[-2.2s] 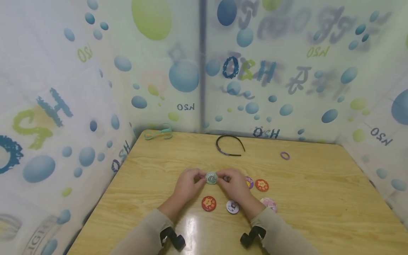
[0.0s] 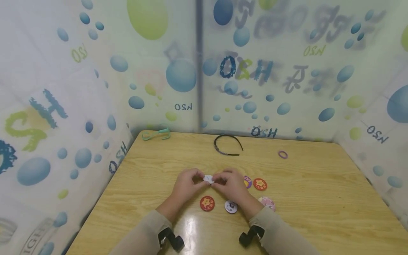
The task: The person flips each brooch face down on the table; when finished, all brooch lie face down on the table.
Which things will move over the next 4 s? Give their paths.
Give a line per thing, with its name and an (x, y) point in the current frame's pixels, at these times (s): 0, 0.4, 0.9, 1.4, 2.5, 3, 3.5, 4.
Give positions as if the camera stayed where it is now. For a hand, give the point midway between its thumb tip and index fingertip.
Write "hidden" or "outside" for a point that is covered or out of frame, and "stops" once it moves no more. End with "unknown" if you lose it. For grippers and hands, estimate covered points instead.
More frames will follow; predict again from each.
left hand: (203, 181) (203, 183) (203, 183) (204, 183) (222, 179) stops
right hand: (209, 183) (208, 184) (209, 184) (211, 183) (225, 179) stops

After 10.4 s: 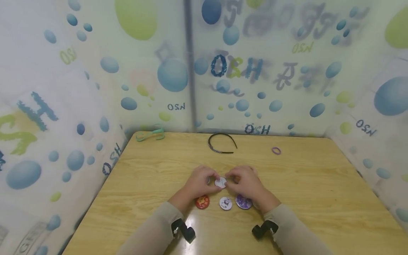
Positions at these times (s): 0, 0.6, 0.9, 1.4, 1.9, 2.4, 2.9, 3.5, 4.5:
left hand: (217, 185) (230, 180) stops
right hand: (222, 180) (239, 178) stops

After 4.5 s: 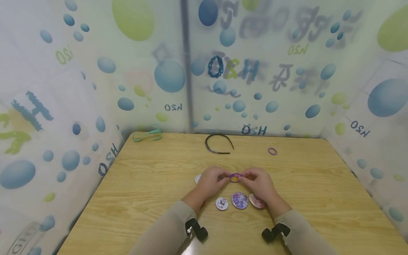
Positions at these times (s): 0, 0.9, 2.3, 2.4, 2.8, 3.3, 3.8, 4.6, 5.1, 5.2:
left hand: (227, 178) (229, 182) (236, 180) (237, 180) (246, 180) (245, 180) (245, 181) (243, 178) stops
right hand: (236, 178) (236, 180) (244, 178) (247, 178) (250, 180) (249, 180) (248, 180) (252, 177) stops

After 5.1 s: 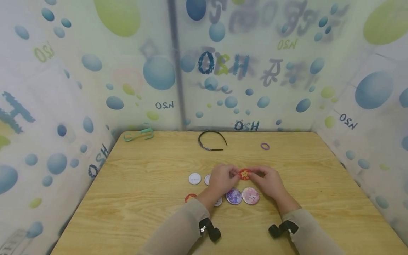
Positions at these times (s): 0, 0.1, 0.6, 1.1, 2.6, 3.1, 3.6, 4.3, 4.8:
left hand: (236, 175) (236, 175) (236, 175) (238, 178) (227, 187) (197, 193) (190, 201) stops
right hand: (245, 173) (246, 173) (246, 174) (244, 178) (234, 176) (201, 196) (191, 202) stops

